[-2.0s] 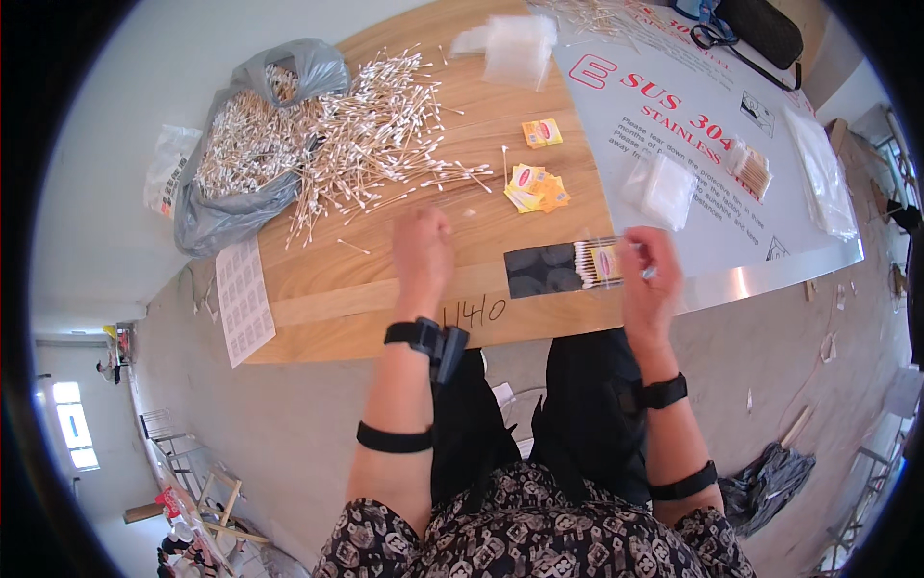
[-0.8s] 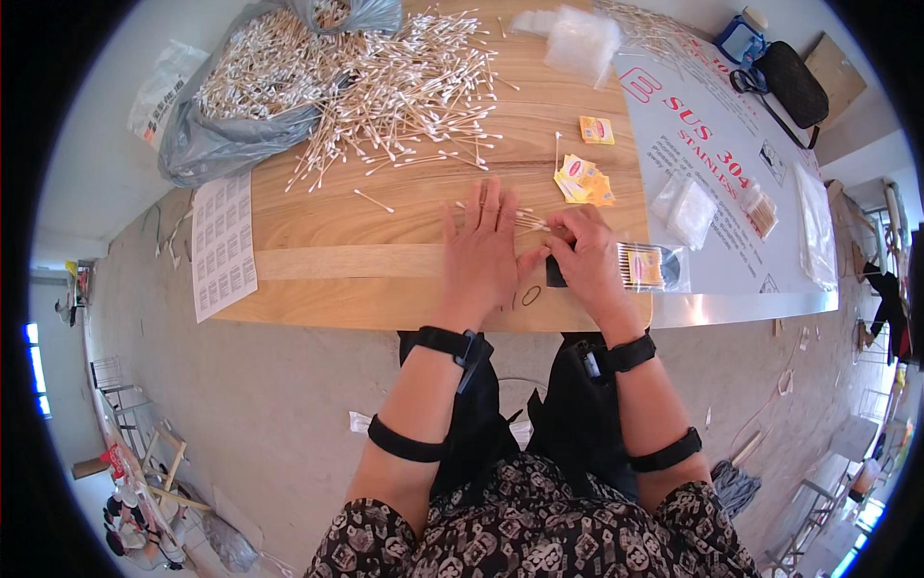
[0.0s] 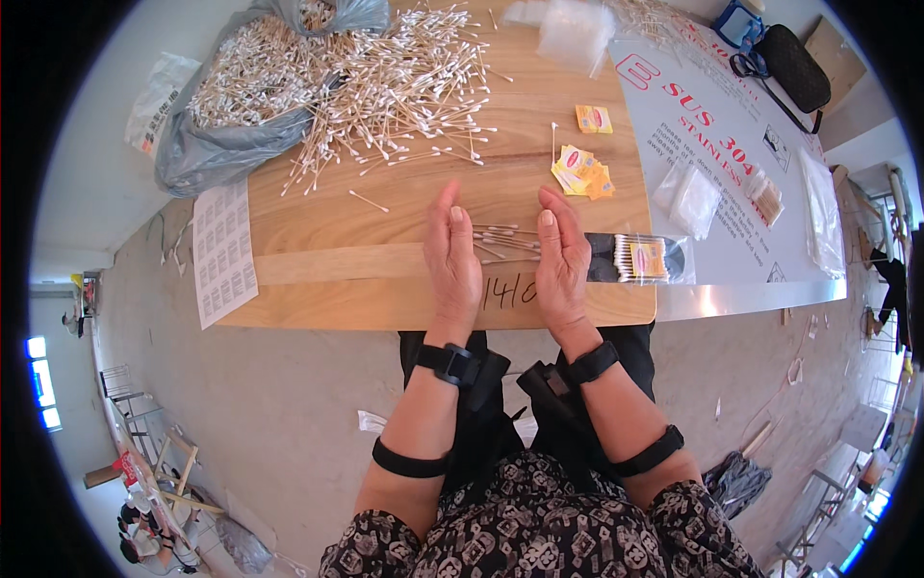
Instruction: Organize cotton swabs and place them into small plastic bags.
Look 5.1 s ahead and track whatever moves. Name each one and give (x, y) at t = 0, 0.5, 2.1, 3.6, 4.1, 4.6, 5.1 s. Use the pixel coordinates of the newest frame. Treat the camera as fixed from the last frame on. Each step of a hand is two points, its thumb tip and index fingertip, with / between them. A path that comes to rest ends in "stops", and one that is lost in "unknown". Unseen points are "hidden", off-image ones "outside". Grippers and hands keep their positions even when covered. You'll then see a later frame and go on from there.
single cotton swab: (554, 142) (554, 142) (554, 142) (557, 143) (490, 193) (490, 191) (495, 223)
left hand: (456, 206)/(455, 184) (471, 201)/(471, 179) (459, 218)/(459, 193) (450, 238)/(442, 209) (441, 238)/(444, 213) (456, 238)/(452, 213) (447, 191)/(443, 164)
right hand: (545, 214)/(542, 197) (539, 211)/(547, 194) (551, 224)/(542, 203) (566, 167)/(578, 159) (502, 182)/(509, 179) (508, 179)/(513, 179) (531, 223)/(532, 222)

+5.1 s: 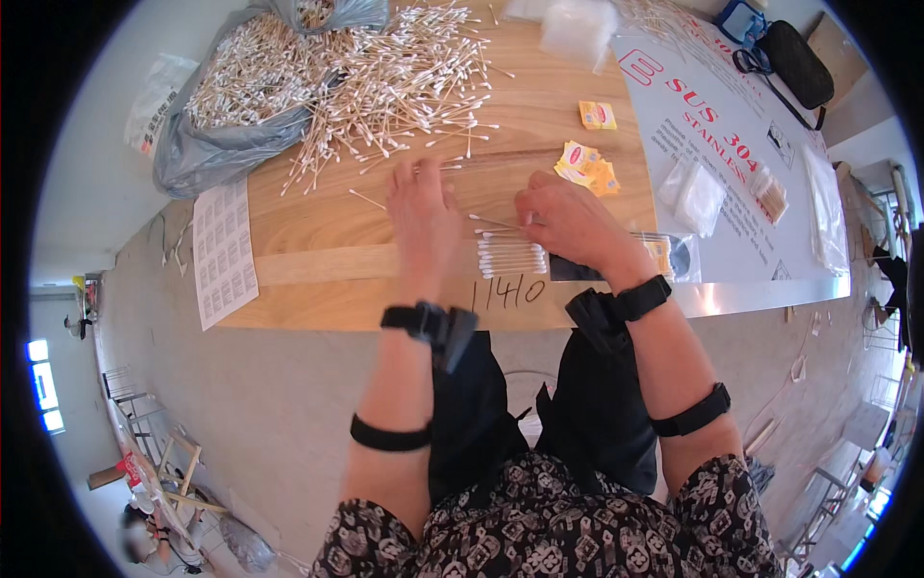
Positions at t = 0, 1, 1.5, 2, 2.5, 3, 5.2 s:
left hand: (444, 189)/(440, 162) (492, 251)/(500, 234) (495, 226)/(503, 217) (464, 214)/(465, 189) (524, 298)/(496, 232) unknown
right hand: (531, 221)/(533, 220) (556, 228)/(552, 209) (566, 227)/(555, 209) (560, 219)/(545, 197) (542, 274)/(540, 268) (539, 275)/(540, 272) unknown

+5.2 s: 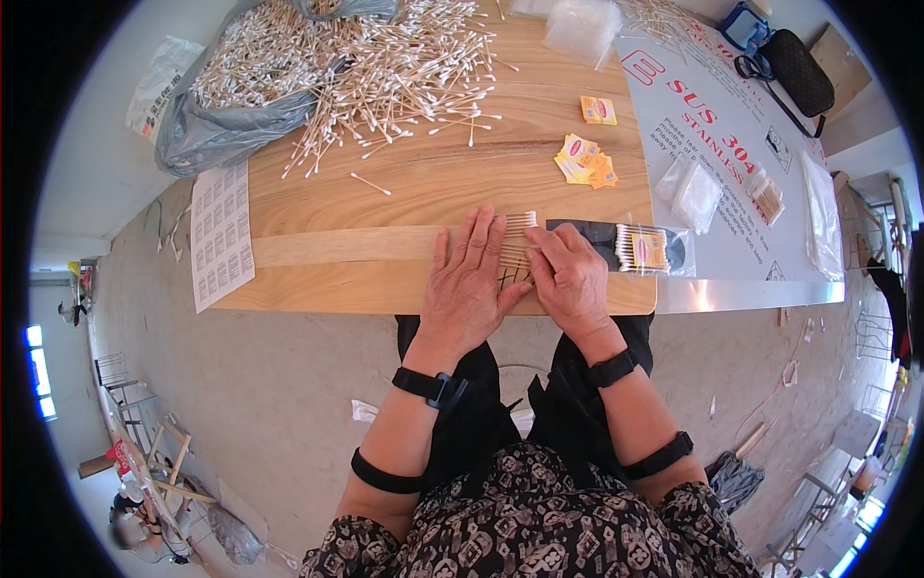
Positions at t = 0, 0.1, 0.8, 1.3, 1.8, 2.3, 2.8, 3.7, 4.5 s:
bunch of cotton swabs: (513, 240) (513, 240) (514, 241) (514, 241) (513, 242) (514, 242) (513, 244) (515, 256) (527, 257)

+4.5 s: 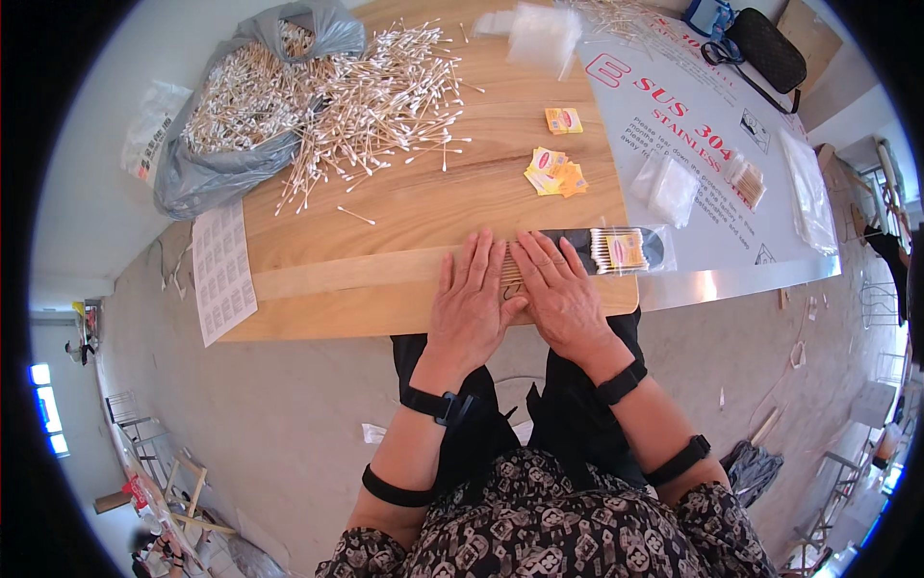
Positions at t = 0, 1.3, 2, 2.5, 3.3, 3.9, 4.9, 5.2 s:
bunch of cotton swabs: (510, 270) (593, 248) (586, 251) (608, 250) hidden hidden hidden hidden
bunch of cotton swabs: hidden hidden hidden hidden (459, 186) (466, 221) (480, 231) (490, 244)
flat black guide strip: (576, 244) (576, 244) (565, 251) (595, 252) (568, 244) stops
left hand: (521, 297)/(496, 242) (601, 292)/(583, 232) (558, 216)/(554, 191) (564, 212)/(555, 191) (477, 220)/(463, 181) (434, 229)/(432, 200) (461, 255)/(464, 242) (470, 269)/(475, 255)
right hand: (523, 299)/(519, 247) (598, 273)/(620, 226) (635, 225)/(619, 223) (656, 234)/(647, 231) (540, 270)/(536, 246) (499, 223)/(501, 211) (517, 236)/(515, 229) (512, 261)/(518, 257)

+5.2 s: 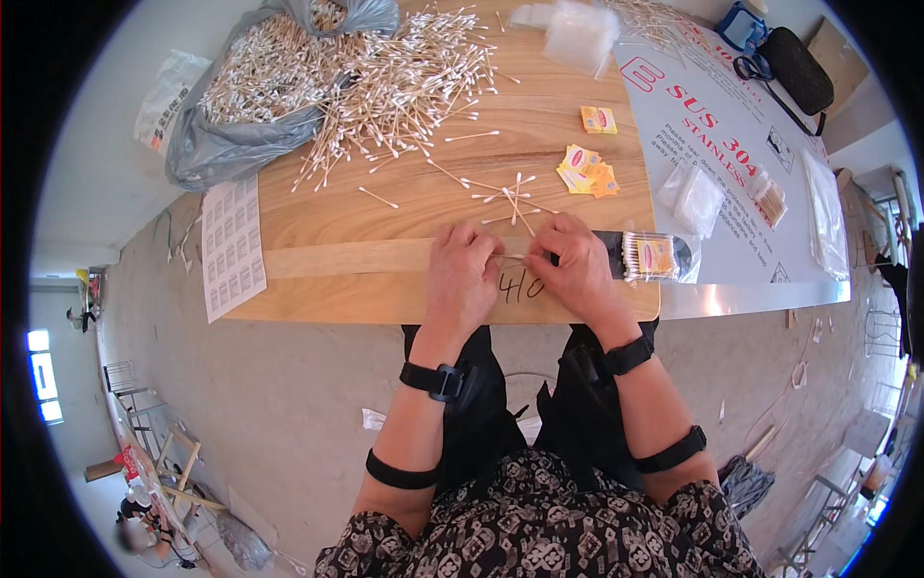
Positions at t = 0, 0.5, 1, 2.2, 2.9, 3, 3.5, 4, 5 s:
bunch of cotton swabs: (513, 238) (509, 236) (510, 248) (504, 248) (499, 252) (501, 252) (499, 250) (498, 252) (522, 245)
left hand: (490, 263)/(496, 248) (483, 234)/(483, 226) (482, 253)/(485, 238) (462, 200)/(466, 193) (470, 207)/(469, 198) (473, 216)/(474, 205) (459, 201)/(461, 195) (426, 214)/(422, 210) (516, 258)/(510, 217)
right hand: (534, 258)/(541, 254) (538, 228)/(545, 229) (534, 231)/(538, 225) (543, 223)/(548, 222) (534, 235)/(535, 234) (532, 232)/(534, 229) (541, 224)/(539, 213) (532, 225)/(533, 223) (564, 219)/(564, 202)

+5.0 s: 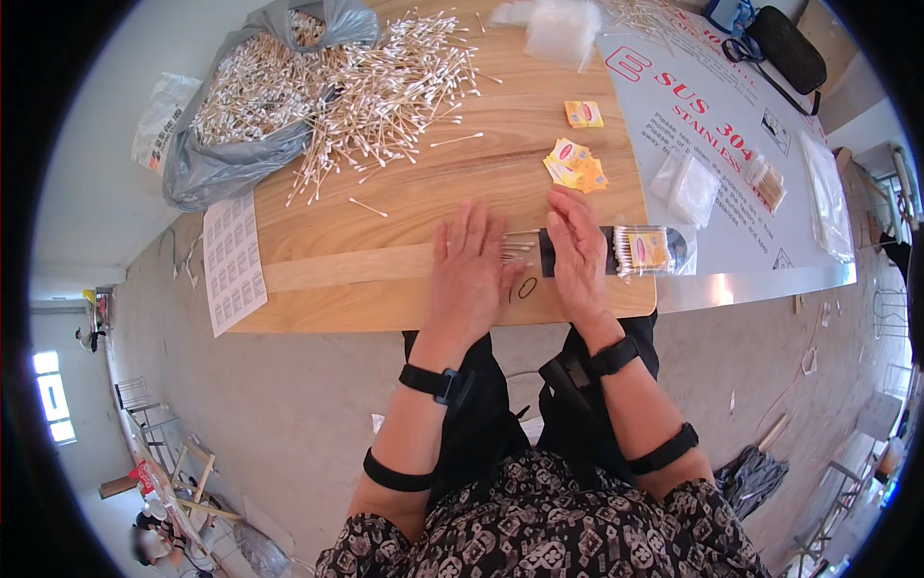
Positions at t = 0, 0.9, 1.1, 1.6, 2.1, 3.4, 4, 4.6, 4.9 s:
left hand: (508, 259)/(499, 219) (462, 207)/(467, 183) (510, 258)/(489, 199) (509, 265)/(492, 211) (511, 270)/(494, 210) (510, 270)/(492, 211) (509, 269)/(493, 211) (508, 270)/(493, 212) (488, 254)/(471, 207)
right hand: (553, 217)/(553, 200) (550, 203)/(534, 189) (549, 228)/(551, 208) (540, 255)/(539, 247) (540, 255)/(538, 245) (537, 257)/(535, 243) (534, 255)/(534, 235) (528, 255)/(532, 225) (527, 254)/(532, 226)

